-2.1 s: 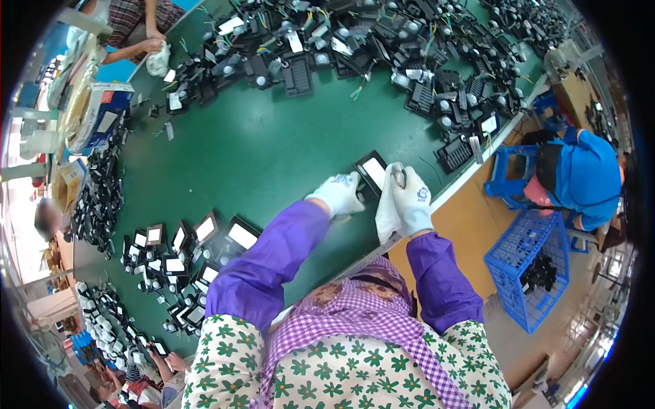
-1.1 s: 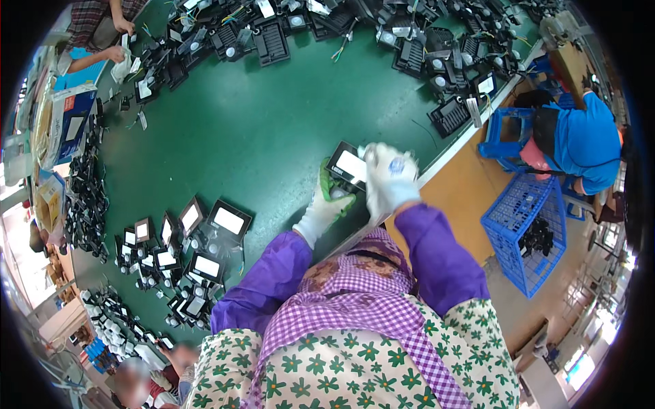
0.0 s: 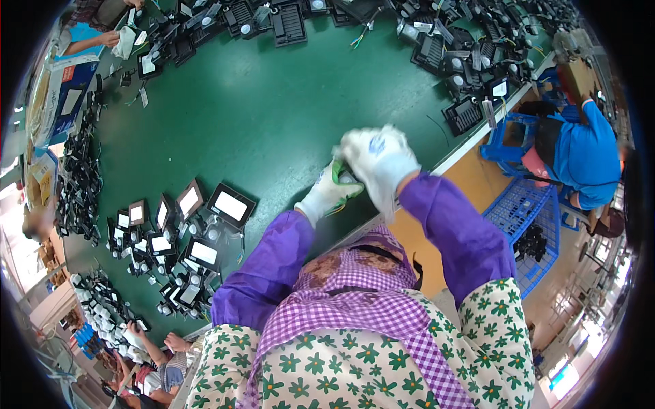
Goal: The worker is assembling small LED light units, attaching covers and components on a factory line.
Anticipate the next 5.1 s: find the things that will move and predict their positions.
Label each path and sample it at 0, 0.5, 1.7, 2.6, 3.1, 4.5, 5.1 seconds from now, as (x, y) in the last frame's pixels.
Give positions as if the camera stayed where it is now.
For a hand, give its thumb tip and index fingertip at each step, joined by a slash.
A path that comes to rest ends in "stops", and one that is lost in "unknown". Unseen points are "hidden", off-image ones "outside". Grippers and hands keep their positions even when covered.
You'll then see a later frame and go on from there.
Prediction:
black LED floodlight with sensor: (350, 170) (357, 157) (365, 157) (352, 158) (350, 156) (258, 187) (282, 188)
white wiping cloth: (377, 186) (379, 189) (395, 187) (410, 176) (383, 160) (396, 155) (393, 161)
left hand: (360, 193)/(355, 163) (366, 188)/(354, 150) (362, 187)/(349, 149) (339, 183)/(336, 143) (341, 181)/(339, 142) (257, 218)/(235, 192) (277, 225)/(255, 177)
right hand: (358, 173)/(351, 153) (355, 166)/(354, 155) (388, 168)/(391, 166) (386, 164)/(388, 152) (355, 130)/(361, 131) (419, 114)/(410, 113) (356, 145)/(355, 125)

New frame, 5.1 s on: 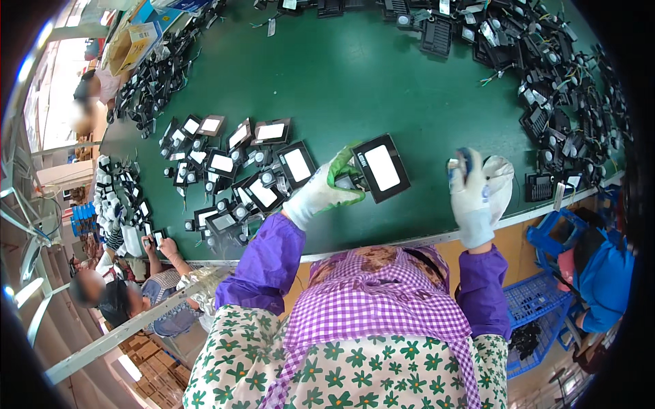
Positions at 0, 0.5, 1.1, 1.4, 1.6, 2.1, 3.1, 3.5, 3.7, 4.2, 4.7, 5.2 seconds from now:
black LED floodlight with sensor: (380, 169) (400, 197) (409, 215) (397, 193) (388, 182) (420, 187) (418, 186) (422, 186) (412, 185) (418, 186) (413, 186) (408, 187)
white wiping cloth: (495, 184) (495, 184) (495, 184) (495, 184) (482, 190) (479, 189) (467, 187) (464, 196) (494, 180) (464, 178) (428, 180) (420, 164)
left hand: (361, 198)/(358, 147) (373, 214)/(384, 168) (377, 225)/(393, 185) (380, 210)/(387, 172) (375, 204)/(375, 163) (401, 205)/(407, 167) (397, 200)/(402, 167) (400, 199)/(404, 169) (396, 200)/(400, 167) (402, 201)/(405, 169) (411, 208)/(414, 174) (410, 206)/(411, 168)
right hand: (457, 165)/(463, 148) (418, 174)/(417, 165) (416, 197)/(411, 179) (451, 184)/(452, 168) (507, 179)/(507, 177) (511, 187)/(518, 186) (492, 175)/(500, 151) (477, 173)/(481, 164) (508, 177)/(517, 167) (467, 189)/(475, 180) (428, 178)/(431, 171) (413, 168)/(416, 163)

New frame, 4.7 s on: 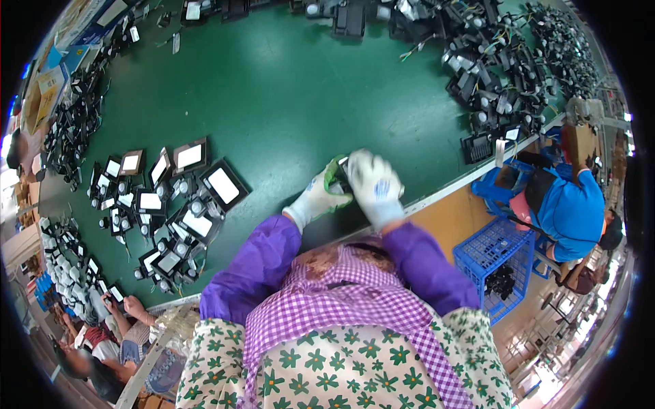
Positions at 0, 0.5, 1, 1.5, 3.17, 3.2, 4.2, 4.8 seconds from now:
black LED floodlight with sensor: (346, 178) (341, 180) (269, 166) hidden (247, 166) stops
white wiping cloth: (360, 167) (348, 154) (397, 157) (393, 160) (415, 160) (410, 161) (370, 143) (370, 138)
black LED floodlight with sensor: (350, 18) (350, 18) (350, 18) (350, 18) (376, 157) (378, 158) (365, 170) (369, 168)
left hand: (349, 199)/(344, 164) (347, 198)/(340, 158) (258, 196)/(247, 156) (314, 36)/(318, 16) (349, 158)/(329, 148) (351, 161)/(329, 151) (364, 184)/(356, 144) (367, 183)/(362, 146)
right hand: (359, 165)/(361, 157) (342, 159)/(344, 154) (398, 154)/(404, 151) (394, 160)/(402, 156) (419, 158)/(423, 162) (413, 161)/(417, 162) (364, 140)/(369, 140) (361, 138)/(367, 136)

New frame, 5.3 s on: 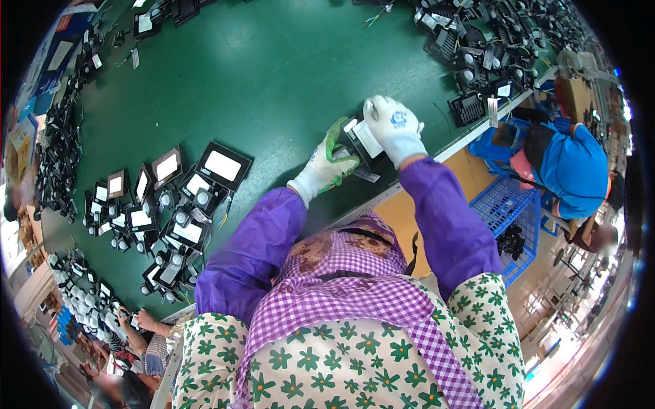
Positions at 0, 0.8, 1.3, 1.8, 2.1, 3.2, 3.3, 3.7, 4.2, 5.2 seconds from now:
white wiping cloth: (372, 112) (388, 147) (396, 142) (393, 139) (387, 147) (359, 109) (334, 119) (338, 121) (421, 147) (475, 143)
black LED floodlight with sensor: (365, 140) (366, 136) (369, 138) (367, 136) (366, 135) (364, 142) (355, 150) (347, 151) (230, 146) hidden
left hand: (355, 165)/(346, 123) (358, 163)/(343, 124) (358, 161)/(339, 125) (358, 165)/(332, 128) (358, 166)/(337, 127) (339, 151)/(337, 125) (338, 152)/(335, 128) (333, 150)/(329, 123) (220, 171)/(212, 156) (320, 17)/outside
right hand: (368, 118)/(374, 115) (384, 146)/(385, 143) (394, 138)/(398, 141) (387, 137)/(392, 138) (385, 145)/(389, 142) (349, 110)/(356, 110) (332, 122)/(339, 119) (340, 118)/(345, 119) (423, 133)/(421, 141) (502, 131)/(497, 134)

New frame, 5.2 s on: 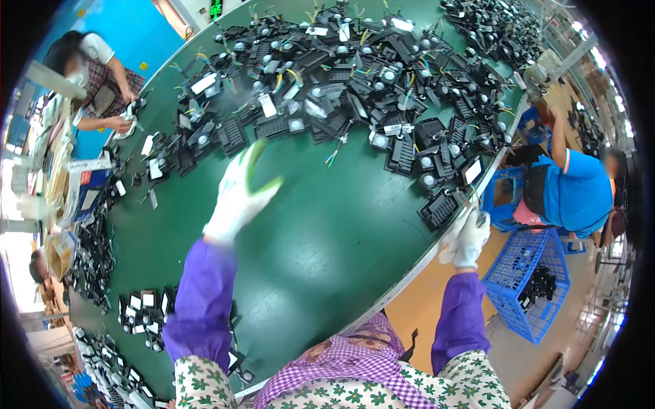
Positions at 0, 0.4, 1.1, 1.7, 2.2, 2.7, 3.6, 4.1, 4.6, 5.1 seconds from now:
white wiping cloth: (455, 235) (474, 174) (436, 164) (458, 215) (418, 295) (355, 259) (387, 263) (364, 282) (363, 284) (354, 276)
black LED floodlight with sensor: (400, 155) (400, 155) (400, 155) (400, 155) (336, 241) (337, 279) (335, 285) (298, 264) (312, 276) (309, 275)
black LED floodlight with sensor: hidden (354, 86) (334, 136) (272, 217) (269, 223) stops
bunch of black floodlights: (394, 107) (415, 112) (387, 153) (355, 179) stops
left hand: (279, 182)/(265, 141) (361, 98)/(352, 82) (336, 143)/(329, 124) (276, 216)/(266, 193) (317, 254)/(319, 238) (345, 297)/(342, 284) (329, 304)/(332, 295) (272, 268)/(268, 263) (289, 294)/(292, 282) (306, 305)/(296, 282)
right hand: (479, 211)/(476, 216) (478, 154)/(476, 153) (431, 154)/(432, 156) (476, 182)/(470, 181) (421, 276)/(419, 271) (343, 267)/(348, 261) (382, 258)/(379, 261) (336, 280)/(341, 275) (336, 276)/(342, 273) (349, 283)/(359, 273)

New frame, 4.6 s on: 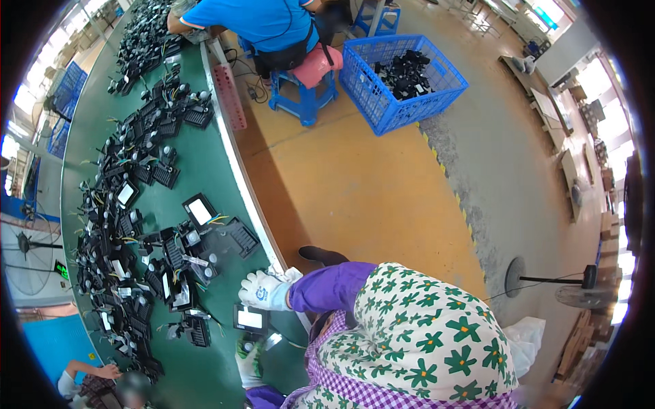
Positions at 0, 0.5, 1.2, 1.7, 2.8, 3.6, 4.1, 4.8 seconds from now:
white wiping cloth: (268, 283) (255, 289) (246, 295) (233, 309) (237, 298) (242, 307) (243, 295) (244, 304)
black LED floodlight with sensor: (251, 319) (269, 303) (279, 281) (288, 276) (288, 264) (297, 261) stops
left hand: (257, 344)/(250, 337) (270, 336)/(254, 333) (276, 323)/(254, 327) (280, 321)/(249, 318) (266, 332)/(244, 318) (264, 327)/(245, 312) (263, 327)/(245, 312) (277, 319)/(246, 310)
right hand: (249, 303)/(250, 297) (260, 295)/(254, 284) (243, 299)/(246, 292) (232, 316)/(236, 308) (231, 307)/(230, 299) (238, 314)/(236, 306) (238, 305)/(237, 299) (238, 308)/(240, 300)

